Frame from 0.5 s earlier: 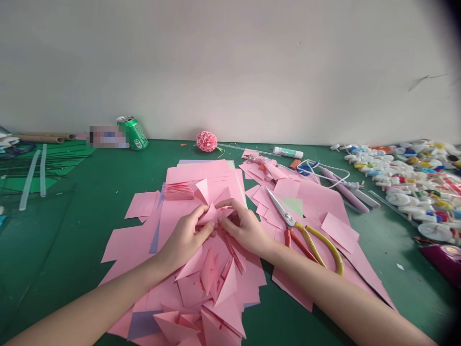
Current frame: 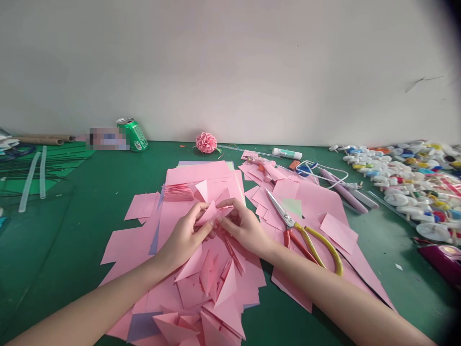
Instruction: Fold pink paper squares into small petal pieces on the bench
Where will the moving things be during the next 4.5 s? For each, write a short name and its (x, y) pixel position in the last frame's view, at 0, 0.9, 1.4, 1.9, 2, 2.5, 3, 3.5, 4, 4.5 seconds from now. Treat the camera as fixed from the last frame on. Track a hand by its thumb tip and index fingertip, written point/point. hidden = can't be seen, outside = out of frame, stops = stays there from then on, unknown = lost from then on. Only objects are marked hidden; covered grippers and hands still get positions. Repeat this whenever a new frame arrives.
left hand: (214, 220)/(214, 210) (215, 219)/(214, 210) (215, 218)/(214, 212) (214, 219)/(214, 211) (214, 220)/(214, 212) (214, 220)/(215, 213) (214, 221)/(213, 224) (215, 217)/(213, 222) (212, 213)/(211, 220) (214, 213)/(211, 218)
right hand: (220, 218)/(218, 210) (219, 216)/(220, 208) (221, 214)/(221, 209) (220, 216)/(219, 209) (220, 216)/(218, 210) (221, 217)/(218, 210) (218, 220)/(217, 213) (218, 218)/(218, 211) (217, 218)/(224, 223) (219, 213)/(227, 218)

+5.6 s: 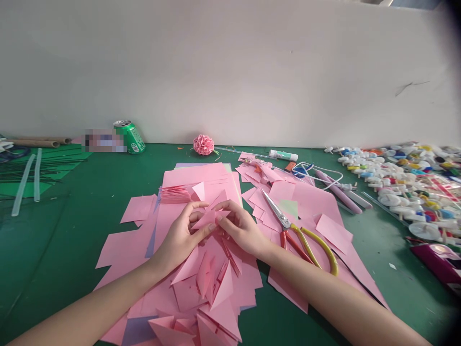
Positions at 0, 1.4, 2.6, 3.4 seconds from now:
left hand: (215, 222)/(209, 207) (213, 219)/(209, 206) (214, 220)/(205, 231) (215, 222)/(207, 232)

